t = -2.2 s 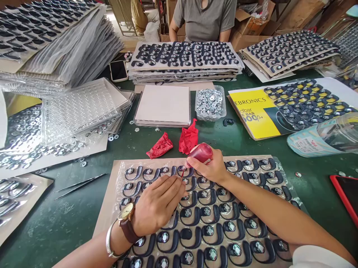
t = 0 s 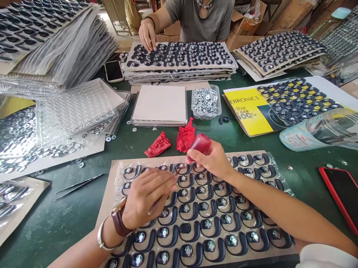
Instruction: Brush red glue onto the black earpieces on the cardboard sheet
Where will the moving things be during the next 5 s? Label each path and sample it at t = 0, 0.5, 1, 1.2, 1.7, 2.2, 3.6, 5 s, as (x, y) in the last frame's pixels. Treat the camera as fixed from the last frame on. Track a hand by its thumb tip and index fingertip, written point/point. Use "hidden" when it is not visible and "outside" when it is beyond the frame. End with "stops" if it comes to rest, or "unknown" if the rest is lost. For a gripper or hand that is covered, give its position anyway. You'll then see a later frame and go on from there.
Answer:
red glue squeeze bottle: (200, 147) (199, 166) (200, 166) (202, 161) (199, 162) (202, 160) (203, 159) (200, 181)
silver metal tweezers: (157, 204) (171, 230) (177, 235) (176, 232) (174, 231) (170, 220) (163, 216) (171, 261)
left hand: (172, 188)/(180, 184) (181, 209)/(186, 199) (182, 216)/(187, 203) (182, 214)/(187, 201) (183, 211)/(187, 200) (179, 205)/(186, 198) (172, 201)/(183, 195) (180, 233)/(186, 221)
right hand: (188, 153)/(191, 157) (186, 174)/(190, 170) (187, 172)/(191, 168) (189, 166)/(192, 166) (187, 166)/(191, 169) (190, 164)/(194, 171) (190, 164)/(193, 167) (186, 191)/(190, 186)

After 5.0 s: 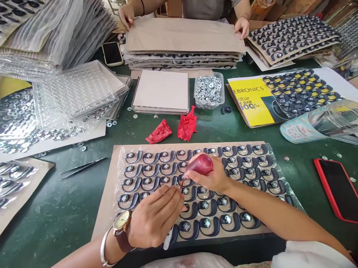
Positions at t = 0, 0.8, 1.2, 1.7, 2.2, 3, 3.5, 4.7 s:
red glue squeeze bottle: (200, 165) (204, 160) (201, 161) (204, 160) (203, 162) (208, 175) (204, 183) (207, 177)
silver metal tweezers: (171, 232) (170, 230) (169, 229) (166, 225) (158, 207) (167, 253) (172, 256) (171, 252)
left hand: (179, 210)/(185, 201) (180, 208)/(185, 198) (180, 209)/(185, 198) (177, 206)/(184, 196) (172, 194)/(182, 191) (182, 232)/(187, 219) (184, 234)/(189, 221) (182, 228)/(188, 218)
right hand: (186, 173)/(190, 170) (191, 165)/(194, 168) (187, 167)/(192, 169) (190, 164)/(195, 170) (189, 168)/(193, 173) (194, 184)/(197, 182) (189, 194)/(193, 185) (193, 184)/(197, 184)

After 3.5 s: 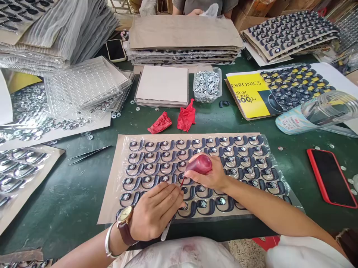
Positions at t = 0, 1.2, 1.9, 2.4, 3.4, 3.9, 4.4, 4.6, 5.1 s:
red glue squeeze bottle: (199, 165) (204, 160) (206, 158) (205, 161) (236, 149) (278, 132) (307, 160) (318, 170) (291, 157)
silver metal tweezers: (169, 223) (169, 221) (165, 216) (162, 207) (165, 201) (102, 208) (142, 176) (142, 174) (124, 177)
left hand: (180, 206)/(186, 196) (179, 203)/(185, 195) (176, 198)/(185, 193) (174, 193)/(184, 191) (178, 195)/(184, 194) (119, 208)/(133, 198) (153, 179)/(147, 160) (146, 179)/(139, 161) (126, 180)/(121, 161)
right hand: (186, 174)/(190, 168) (190, 165)/(194, 167) (191, 163)/(194, 168) (191, 165)/(194, 171) (231, 136)/(223, 147) (283, 115)/(257, 126) unknown

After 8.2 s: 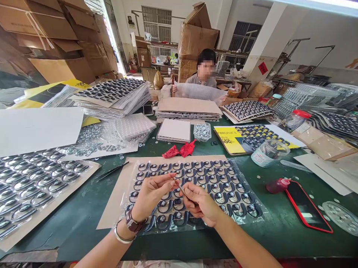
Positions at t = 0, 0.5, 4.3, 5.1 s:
silver metal tweezers: (182, 191) hidden (271, 207) (186, 200)
left hand: (176, 182)/(177, 175) (177, 183)/(176, 180) (149, 168)/(146, 165) (176, 197)/(180, 195)

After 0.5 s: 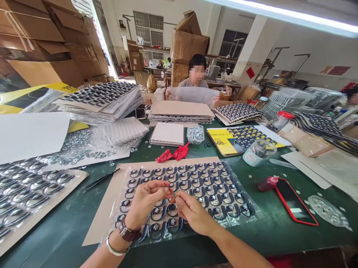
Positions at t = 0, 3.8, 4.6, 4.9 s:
silver metal tweezers: hidden (264, 210) (181, 209) (181, 210)
left hand: (170, 192)/(170, 188) (141, 177)/(139, 174) (170, 207)/(174, 204) (172, 209)/(175, 205)

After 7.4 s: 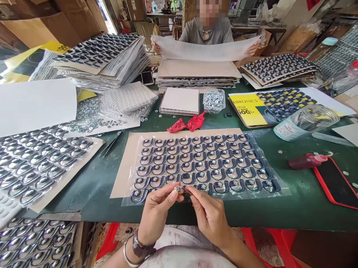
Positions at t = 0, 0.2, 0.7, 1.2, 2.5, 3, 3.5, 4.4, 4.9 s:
silver metal tweezers: (187, 191) (186, 194) (185, 194) (184, 194) (181, 203) (182, 203) (187, 201) (182, 203) (185, 206)
small silver metal disc: (177, 188) (176, 189) (175, 189) (177, 190) (172, 200) (169, 197) (170, 197) (173, 198) (176, 198)
left hand: (178, 192)/(179, 185) (177, 194)/(178, 185) (175, 195)/(175, 184) (176, 198)/(178, 187) (173, 205)/(171, 196) (168, 201)/(167, 193) (126, 166)/(122, 161) (174, 203)/(176, 194) (176, 202)/(178, 198)
right hand: (195, 200)/(187, 187) (193, 203)/(184, 190) (192, 204)/(182, 188) (191, 202)/(181, 188) (187, 211)/(174, 198) (191, 211)/(179, 196) (193, 208)/(183, 196) (187, 207)/(175, 201) (189, 211)/(180, 208)

